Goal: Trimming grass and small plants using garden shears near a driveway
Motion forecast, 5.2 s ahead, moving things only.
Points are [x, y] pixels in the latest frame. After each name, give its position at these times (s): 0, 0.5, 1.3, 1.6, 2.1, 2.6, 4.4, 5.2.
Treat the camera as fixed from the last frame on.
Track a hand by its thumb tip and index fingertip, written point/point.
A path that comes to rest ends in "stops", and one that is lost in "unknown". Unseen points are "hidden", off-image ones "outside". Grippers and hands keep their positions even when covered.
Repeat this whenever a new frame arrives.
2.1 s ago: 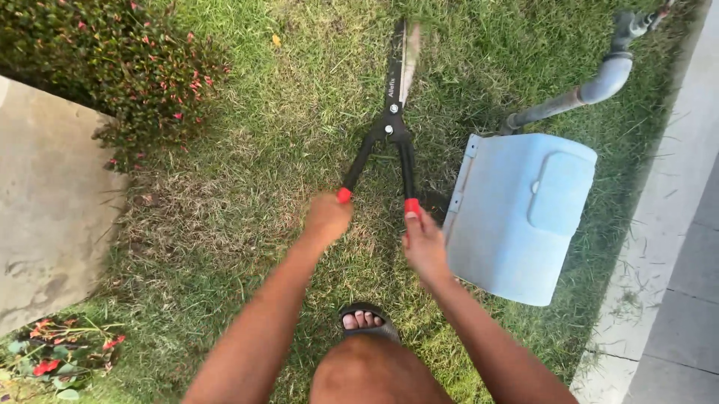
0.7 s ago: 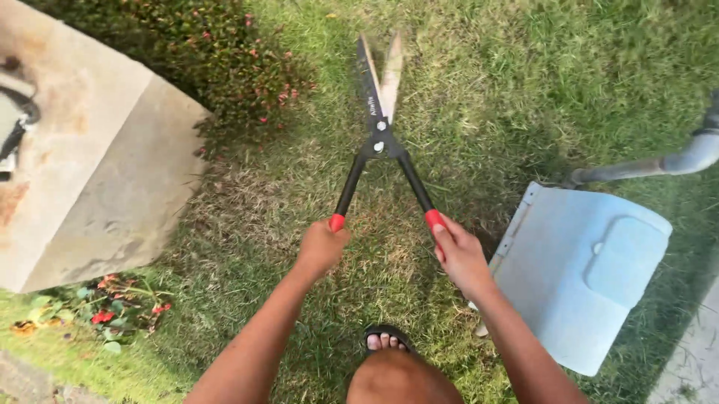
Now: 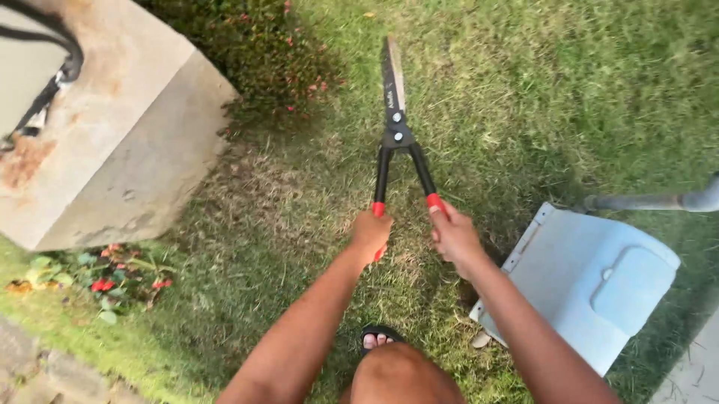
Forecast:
black garden shears with red grips: [398, 135] [364, 159] [362, 135] [355, 98] [370, 135] [349, 232] outside hidden
left hand: [387, 216]/[387, 224] [343, 246]/[342, 250] [329, 218]/[327, 222] [332, 176]/[331, 185] [333, 214]/[327, 234] [343, 389]/[346, 377] unknown
right hand: [430, 207]/[434, 201] [426, 228]/[426, 217] [415, 209]/[417, 200] [402, 165]/[406, 161] [409, 217]/[401, 208] [423, 369]/[389, 368] unknown

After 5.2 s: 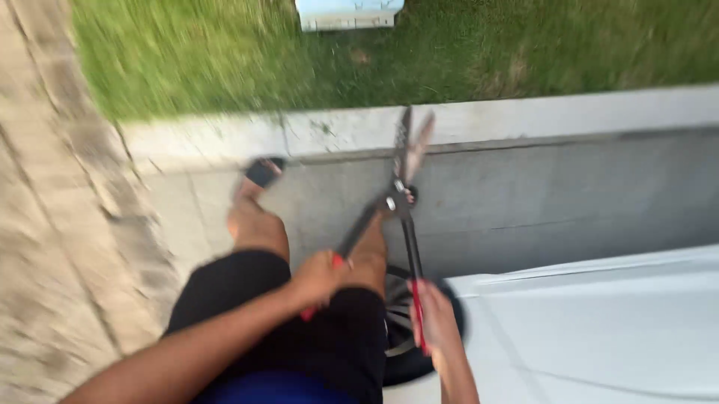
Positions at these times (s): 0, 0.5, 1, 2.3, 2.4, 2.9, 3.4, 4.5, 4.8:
black garden shears with red grips: [394, 201] [449, 160] [456, 100] [401, 83] [398, 81] [399, 82] [450, 80] [438, 78] [429, 79]
left hand: [350, 264]/[337, 278] [464, 241]/[464, 255] [524, 153]/[528, 170] [437, 106]/[446, 113] [434, 103]/[443, 109] [439, 91]/[447, 90] [492, 102]/[498, 108] [478, 91]/[487, 95] [470, 96]/[478, 97]
right hand: [421, 290]/[404, 291] [549, 214]/[534, 227] [566, 77]/[564, 92] [446, 41]/[446, 44] [442, 41]/[443, 44] [444, 54]/[445, 59] [503, 41]/[508, 43] [485, 32]/[479, 33] [478, 37]/[473, 38]

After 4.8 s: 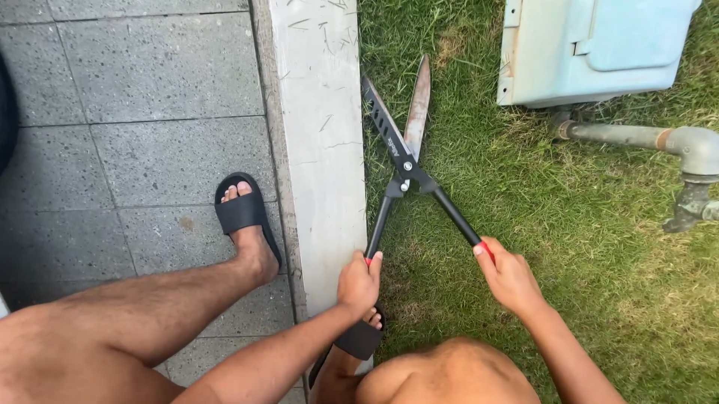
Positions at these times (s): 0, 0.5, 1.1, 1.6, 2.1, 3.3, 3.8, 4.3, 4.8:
black garden shears with red grips: [407, 181] [394, 168] [396, 135] [388, 134] [386, 94] [406, 43] [415, 141] [418, 137] [397, 215]
left hand: [379, 256]/[376, 270] [391, 243]/[393, 259] [390, 216]/[390, 231] [380, 218]/[375, 236] [371, 175]/[373, 192] [389, 134]/[384, 154] [379, 214]/[376, 228] [398, 213]/[395, 228] [364, 289]/[352, 303]
right hand: [479, 255]/[474, 247] [445, 241]/[440, 242] [451, 213]/[450, 208] [439, 219]/[431, 218] [436, 176]/[431, 176] [434, 143]/[425, 150] [459, 229]/[453, 224] [441, 224]/[434, 226] [454, 294]/[449, 286]

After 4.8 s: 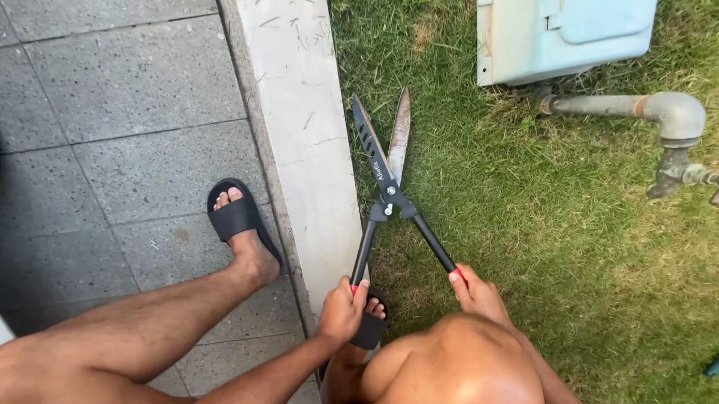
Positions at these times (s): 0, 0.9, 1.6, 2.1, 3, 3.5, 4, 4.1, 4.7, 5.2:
black garden shears with red grips: [390, 205] outside hidden hidden outside hidden hidden hidden hidden hidden
left hand: [365, 281]/[354, 295] [246, 258]/[176, 297] unknown
right hand: [453, 277]/[447, 270] [477, 176]/[458, 183] unknown

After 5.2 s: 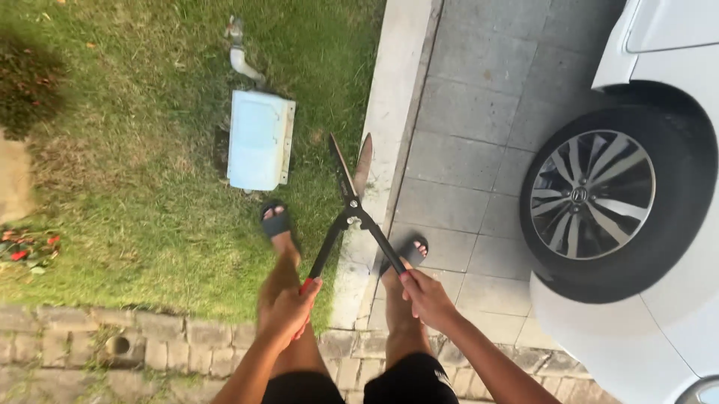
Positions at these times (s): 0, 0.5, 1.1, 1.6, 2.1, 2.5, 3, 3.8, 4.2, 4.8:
black garden shears with red grips: [354, 215] [329, 142] [340, 126] [347, 129] [347, 122] [346, 115] [333, 154] [339, 140] [349, 138] [340, 132]
left hand: [318, 279]/[307, 311] [306, 186]/[302, 210] [315, 165]/[311, 180] [326, 168]/[323, 183] [327, 160]/[323, 178] [328, 150]/[326, 166] [315, 192]/[313, 209] [311, 172]/[305, 189] [327, 176]/[322, 192] [310, 164]/[303, 179]
right hand: [403, 272]/[399, 286] [366, 187]/[368, 191] [362, 169]/[362, 169] [351, 175]/[353, 174] [364, 166]/[365, 163] [354, 159]/[354, 159] [342, 199]/[341, 197] [353, 188]/[353, 186] [350, 185]/[350, 184] [350, 179]/[350, 179]

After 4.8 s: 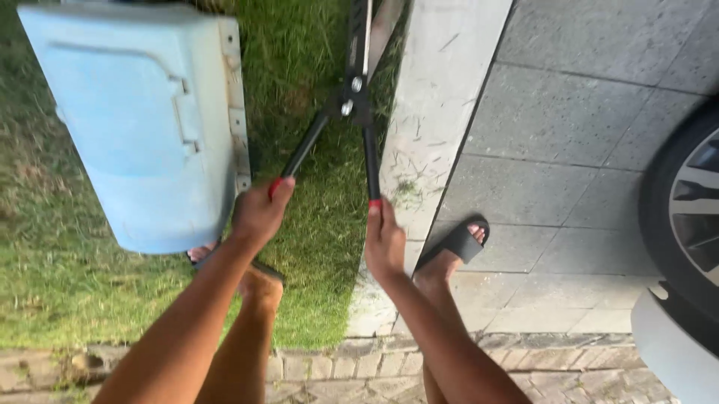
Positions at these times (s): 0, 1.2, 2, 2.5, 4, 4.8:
black garden shears with red grips: [349, 103] [363, 37] outside outside [321, 257] [330, 243]
left hand: [292, 180]/[281, 211] [303, 123]/[296, 156] [304, 88]/[292, 129] [348, 61]/[342, 103] [273, 347]/[264, 365] [289, 299]/[279, 319]
right hand: [375, 208]/[374, 197] [387, 152]/[389, 142] [403, 120]/[405, 109] [406, 91]/[403, 77] [368, 351]/[374, 328] [354, 321]/[357, 305]

